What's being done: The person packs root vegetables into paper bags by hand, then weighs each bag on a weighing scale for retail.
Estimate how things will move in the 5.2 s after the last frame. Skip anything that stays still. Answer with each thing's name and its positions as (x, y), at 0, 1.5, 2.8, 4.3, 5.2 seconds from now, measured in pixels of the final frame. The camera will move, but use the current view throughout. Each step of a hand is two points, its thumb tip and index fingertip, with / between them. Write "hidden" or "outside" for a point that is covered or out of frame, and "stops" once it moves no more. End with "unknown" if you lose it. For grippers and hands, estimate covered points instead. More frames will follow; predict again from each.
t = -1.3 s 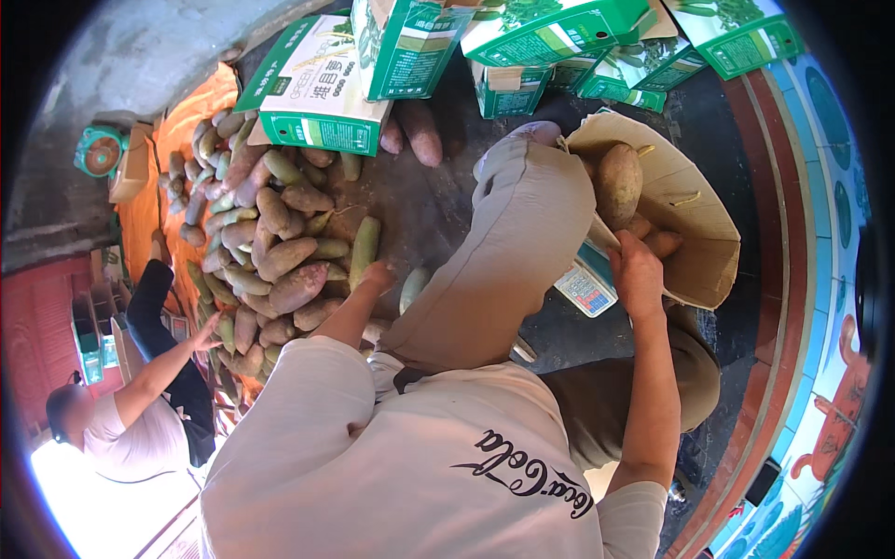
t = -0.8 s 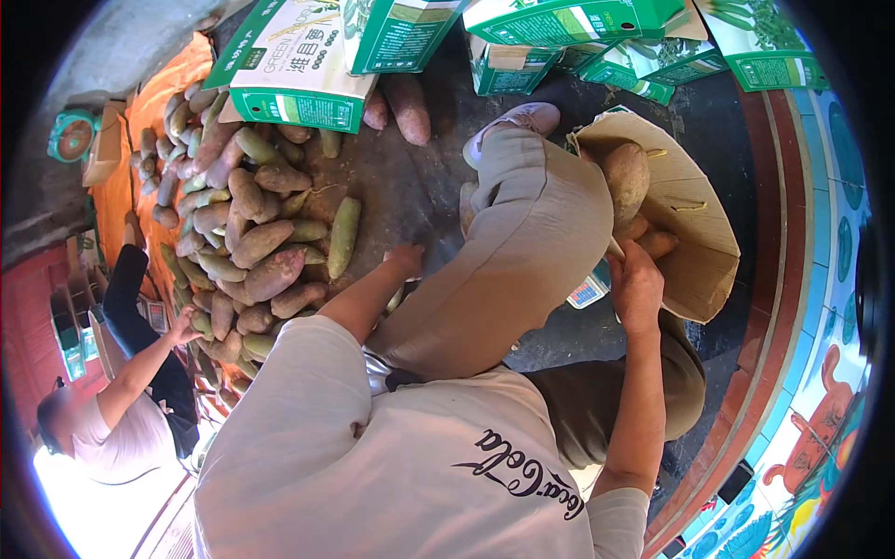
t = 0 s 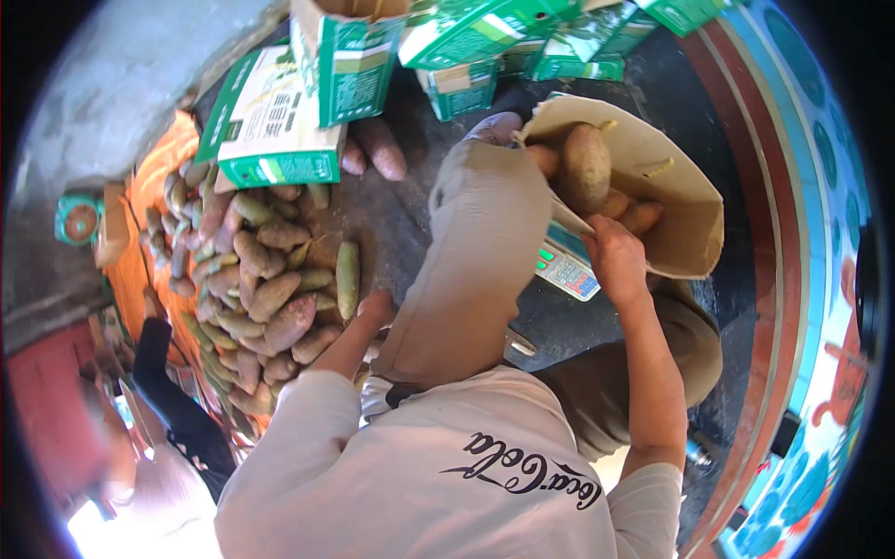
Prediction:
green and white cardboard produce box: (622, 189) (617, 184) (624, 196) (631, 211) (627, 186)
left hand: (396, 317)/(390, 299) (314, 227)/(316, 209) (333, 227)/(333, 218) (354, 257)/(357, 249) (441, 267)/(432, 261)
right hand: (592, 238)/(596, 228) (580, 208)/(574, 203) (593, 219)/(597, 210) (666, 226)/(669, 214) (679, 266)/(685, 249)

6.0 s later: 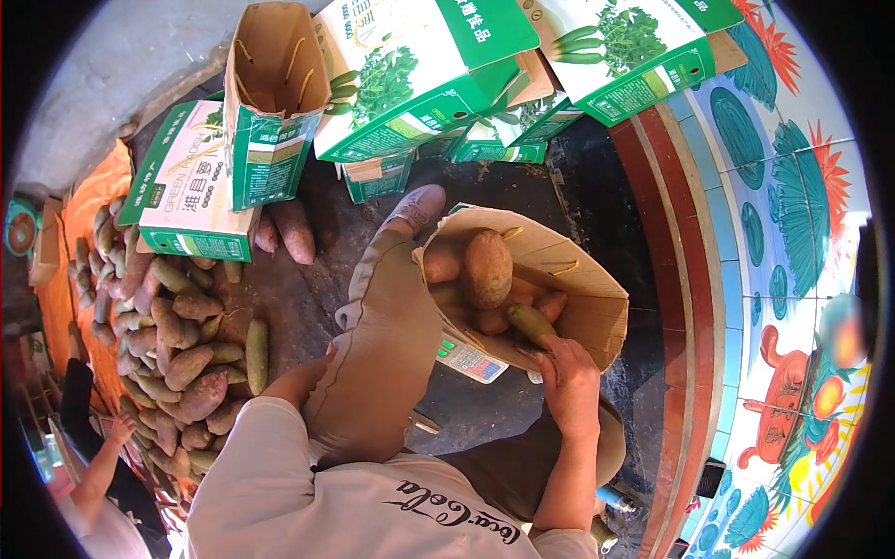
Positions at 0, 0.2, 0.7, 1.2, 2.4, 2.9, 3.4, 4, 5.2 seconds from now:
green and white cardboard produce box: (524, 291) (520, 294) (544, 323) (575, 372) (549, 359) (534, 340) (524, 315) (533, 312) (542, 288)
long reddish sweet potato: hidden hidden hidden (401, 223) (492, 299) stops
left hand: (344, 342)/(333, 336) (344, 338)/(331, 332) (284, 320)/(266, 311) (385, 263)/(364, 206) (244, 254)/(236, 234) (262, 365)/(254, 359) (263, 380)/(246, 363) (278, 347)/(268, 335) (416, 311)/(440, 292)
right hand: (549, 359)/(553, 340) (545, 353)/(549, 335) (568, 351)/(578, 339) (612, 363)/(615, 356) (587, 341)/(587, 337) (559, 329)/(562, 325) (516, 326)/(521, 326) (525, 331)/(529, 331) (573, 250)/(582, 238)

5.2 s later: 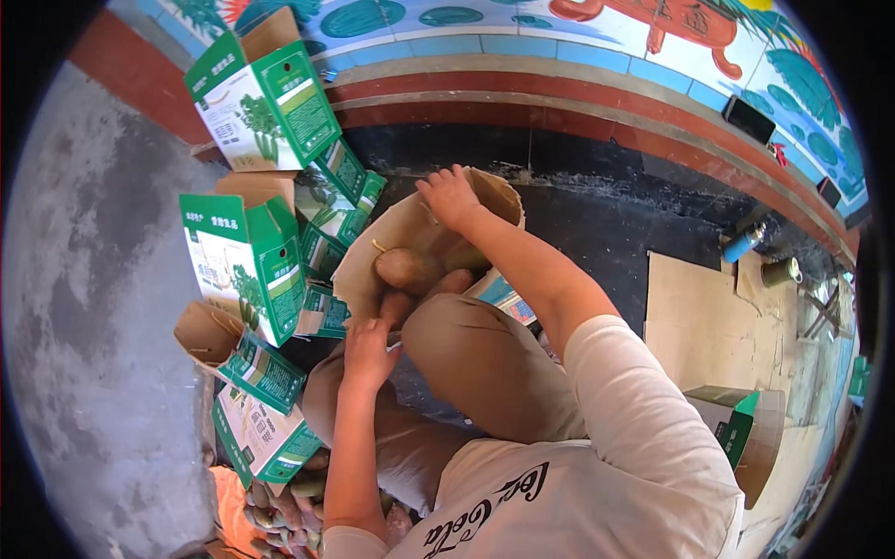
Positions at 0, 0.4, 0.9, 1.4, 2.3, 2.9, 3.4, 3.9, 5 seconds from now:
green and white cardboard produce box: (424, 249) (437, 258) (565, 250) (724, 312) (730, 368) hidden hidden hidden hidden
left hand: (399, 348)/(393, 324) (401, 337)/(396, 331) (444, 267)/(442, 257) (664, 345)/(662, 341) (362, 325)/(346, 313) (357, 343)/(346, 340) (354, 347)/(344, 347) (359, 349)/(350, 350) (276, 363)/(265, 359)
right hand: (433, 199)/(428, 186) (438, 213)/(435, 207) (597, 218)/(597, 212) (749, 275)/(749, 276) (644, 247)/(637, 242) outside unknown

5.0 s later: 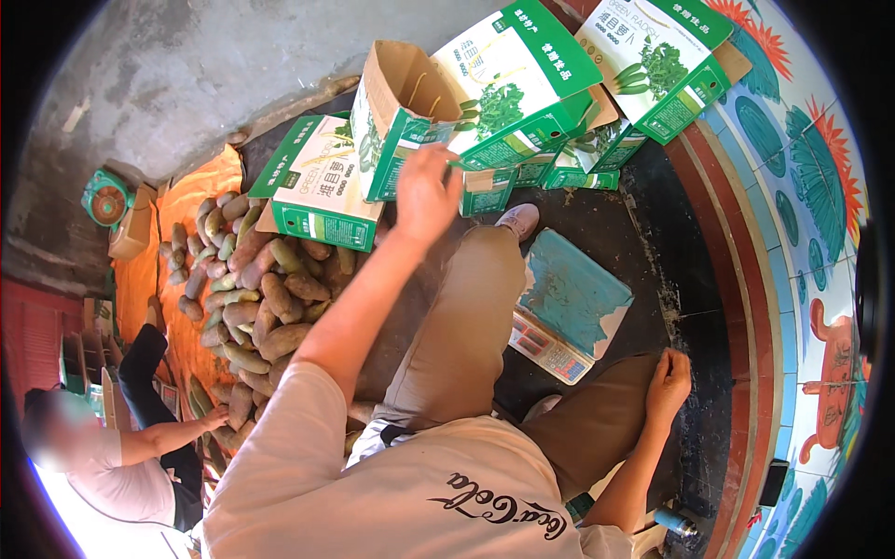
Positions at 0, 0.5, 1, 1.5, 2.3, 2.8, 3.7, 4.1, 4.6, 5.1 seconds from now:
green and white cardboard produce box: (403, 119) (404, 116) (386, 134) (381, 141) (614, 359) (645, 318) (611, 292) stops
left hand: (458, 173)/(458, 160) (405, 152)/(407, 124) (366, 150)/(352, 139) (291, 106)/(273, 114) (619, 344)/(618, 322) (584, 275)/(590, 265) (385, 294)/(384, 290) (359, 364)/(344, 351) (367, 380)/(346, 366) (368, 369)/(349, 356)
right hand: (672, 354)/(671, 351) (663, 353)/(665, 351) (660, 351)/(662, 349) (660, 353)/(662, 353) (677, 368)/(711, 330) (657, 356)/(669, 348) (603, 322)/(610, 318) (632, 327)/(643, 313) (698, 360)/(699, 355) (701, 373)/(701, 371)

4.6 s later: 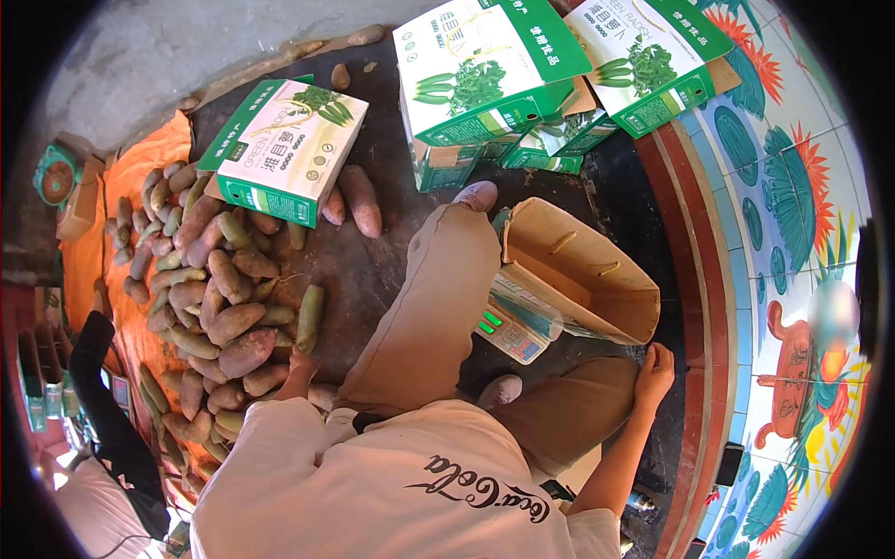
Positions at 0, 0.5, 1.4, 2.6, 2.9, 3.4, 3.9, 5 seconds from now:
green and white cardboard produce box: (573, 275) (573, 275) (584, 272) (546, 264) (549, 266) (549, 265) (550, 267) (556, 269)
long green radish: (309, 317) (311, 315) (338, 313) (670, 269) (622, 293) hidden hidden hidden
left hand: (319, 360)/(296, 346) (318, 349)/(299, 335) (358, 343)/(334, 342) (507, 221)/(490, 200) (536, 264)/(512, 240) (521, 283)/(506, 259) (528, 285)/(526, 272) (306, 364)/(302, 355)
right hand: (656, 348)/(658, 344) (659, 361)/(659, 359) (637, 323)/(641, 316) (549, 300)/(545, 299) (549, 301)/(541, 297) (551, 302)/(544, 298) (553, 302)/(545, 297) (547, 305)/(551, 294)

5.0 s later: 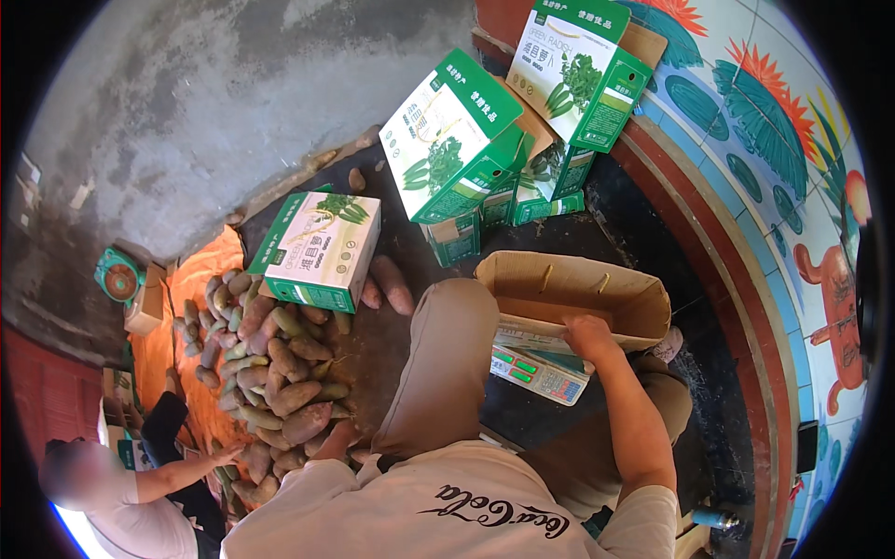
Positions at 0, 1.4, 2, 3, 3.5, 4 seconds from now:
short green radish: hidden hidden (349, 428) (542, 285) (571, 301) (571, 305)
left hand: (365, 434)/(361, 427) (354, 464)/(353, 453) (347, 426)/(337, 404) (540, 283)/(541, 254) (568, 291)/(553, 280) (567, 304)/(562, 289)

